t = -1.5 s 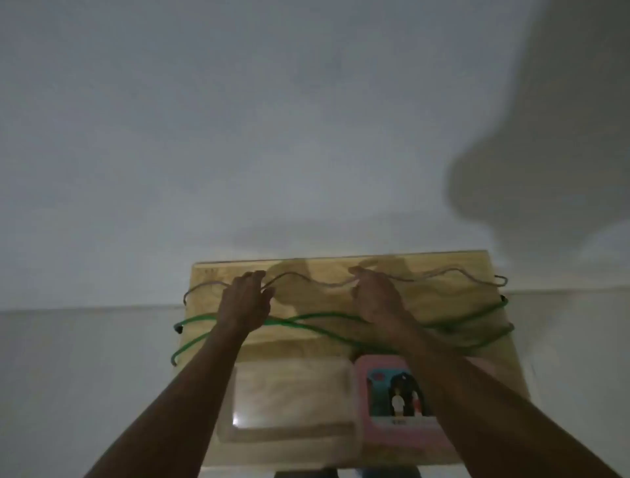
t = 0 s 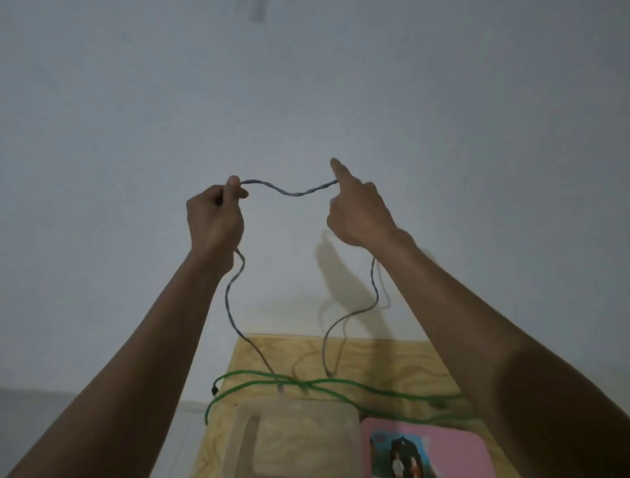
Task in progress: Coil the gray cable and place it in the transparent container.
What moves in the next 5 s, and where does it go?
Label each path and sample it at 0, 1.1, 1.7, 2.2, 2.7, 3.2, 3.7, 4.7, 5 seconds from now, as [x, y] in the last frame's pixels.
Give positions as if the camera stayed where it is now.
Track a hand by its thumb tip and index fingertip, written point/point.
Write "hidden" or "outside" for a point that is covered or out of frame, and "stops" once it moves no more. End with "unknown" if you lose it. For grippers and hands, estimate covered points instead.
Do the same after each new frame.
gray cable: [295, 194] [263, 177] [286, 285] [224, 343] [329, 292] [297, 309] [328, 270] [292, 212] [263, 218]
left hand: [232, 173]/[248, 195] [222, 283]/[228, 306] [221, 241]/[244, 253] [225, 194]/[245, 196] [242, 218]/[258, 265] [246, 175]/[258, 189] [258, 208]/[262, 238] [265, 211]/[268, 244] [261, 181]/[275, 224]
right hand: [339, 207]/[335, 160] [245, 186]/[242, 192] [242, 232]/[225, 225] [227, 267]/[230, 291] [249, 231]/[251, 229] [258, 245]/[246, 258] [256, 222]/[256, 221] [255, 221]/[256, 219] [270, 197]/[265, 206]

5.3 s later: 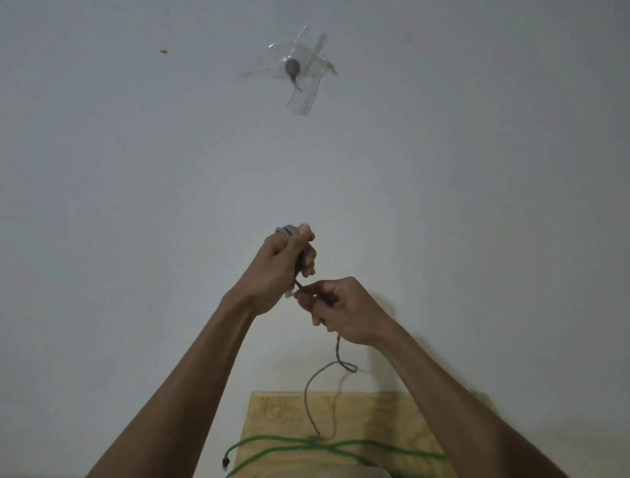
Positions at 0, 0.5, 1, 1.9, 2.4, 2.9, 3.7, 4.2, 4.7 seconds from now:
gray cable: [297, 268] [308, 301] [295, 257] [308, 274] [309, 314] [310, 287] [303, 304] [307, 309] [308, 290]
left hand: [306, 225]/[310, 256] [308, 258]/[325, 306] [300, 221]/[309, 256] [310, 229]/[326, 251] [305, 264]/[323, 320] [296, 239]/[334, 274] [315, 260]/[324, 305] [297, 247]/[339, 308] [261, 260]/[321, 280]
right hand: [300, 296]/[295, 302] [311, 264]/[318, 261] [303, 302]/[294, 304] [314, 286]/[314, 311] [311, 284]/[308, 279] [324, 308]/[321, 318] [305, 314]/[309, 300] [297, 316]/[308, 301] [284, 292]/[291, 278]

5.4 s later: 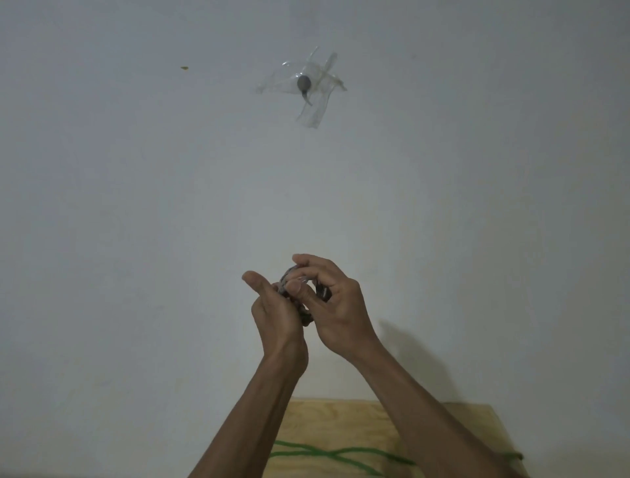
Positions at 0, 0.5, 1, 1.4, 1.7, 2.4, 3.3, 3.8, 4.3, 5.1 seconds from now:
gray cable: [303, 292] [304, 296] [311, 299] [315, 310] [322, 310] [314, 305] [312, 297] [314, 302] [319, 316] [322, 314]
left hand: [246, 271]/[305, 286] [284, 262]/[301, 275] [284, 264]/[321, 283] [296, 271]/[327, 294] [312, 284]/[329, 304] [315, 273]/[300, 300] [301, 265]/[323, 285] [308, 293]/[313, 290] [318, 302]/[321, 306] [313, 311]/[321, 296]
right hand: [290, 282]/[286, 281] [306, 275]/[300, 281] [304, 275]/[302, 276] [300, 264]/[301, 269] [309, 262]/[308, 276] [324, 297]/[309, 301] [312, 274]/[312, 275] [316, 266]/[324, 263] [320, 270]/[327, 264] [332, 293]/[338, 290]

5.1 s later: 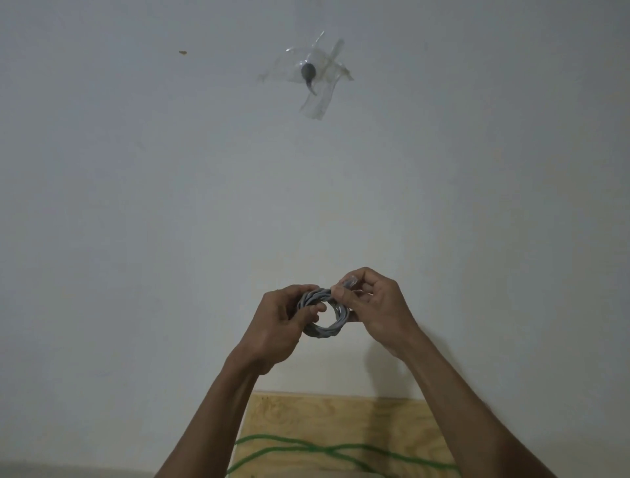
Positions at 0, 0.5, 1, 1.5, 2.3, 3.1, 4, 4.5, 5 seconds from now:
gray cable: [323, 312] [315, 326] [310, 328] [306, 323] [310, 328] [299, 343] [327, 370] [338, 362] [334, 352]
left hand: [314, 309]/[322, 294] [306, 315]/[318, 309] [300, 315]/[309, 314] [299, 309]/[305, 308] [311, 313]/[308, 316] [303, 325]/[303, 336] [309, 350]/[314, 356] [336, 340]/[329, 348] [316, 321]/[317, 344]
right hand: [335, 290]/[340, 288] [323, 321]/[327, 305] [332, 310]/[331, 312] [313, 333]/[321, 311] [313, 318]/[319, 319] [311, 353]/[307, 335] [309, 323]/[309, 330] [336, 308]/[337, 326] [336, 348]/[318, 291]

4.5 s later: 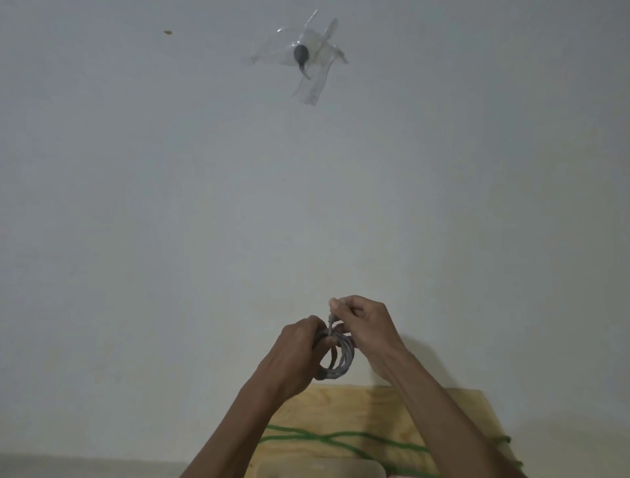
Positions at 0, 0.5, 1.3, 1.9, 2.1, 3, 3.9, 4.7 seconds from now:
gray cable: [334, 354] [329, 343] [320, 339] [304, 359] [310, 350] [295, 470] outside outside
left hand: [331, 331]/[325, 339] [311, 313]/[312, 336] [302, 310]/[302, 337] [297, 317]/[308, 358] [300, 331]/[306, 355] [288, 449]/[294, 445] [275, 477]/[276, 459] [272, 476]/[274, 458]
right hand: [331, 300]/[333, 317] [331, 340]/[313, 283] [314, 345]/[323, 343] [310, 334]/[306, 336] [311, 326]/[311, 327] [306, 453]/[302, 450] outside outside

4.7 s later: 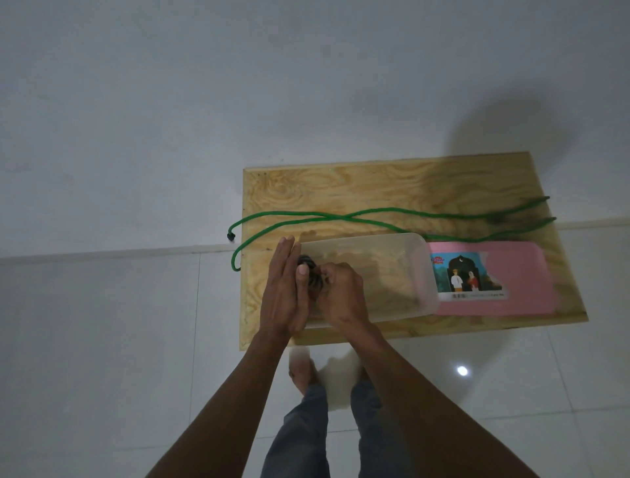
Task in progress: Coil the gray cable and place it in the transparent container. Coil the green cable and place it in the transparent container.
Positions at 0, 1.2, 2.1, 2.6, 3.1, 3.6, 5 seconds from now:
green cable: [384, 209] [384, 209] [384, 209] [384, 209] [372, 211] [378, 199] outside
left hand: [302, 262]/[297, 243] [278, 224]/[280, 217] [284, 241]/[294, 236] [271, 226]/[283, 238] [313, 206]/[314, 197] [337, 208]/[332, 205] [336, 7]/[328, 15]
right hand: [311, 286]/[312, 276] [314, 277]/[323, 256] [301, 283]/[306, 259] [342, 250]/[337, 238] [389, 209]/[377, 204] [392, 191]/[388, 190] outside

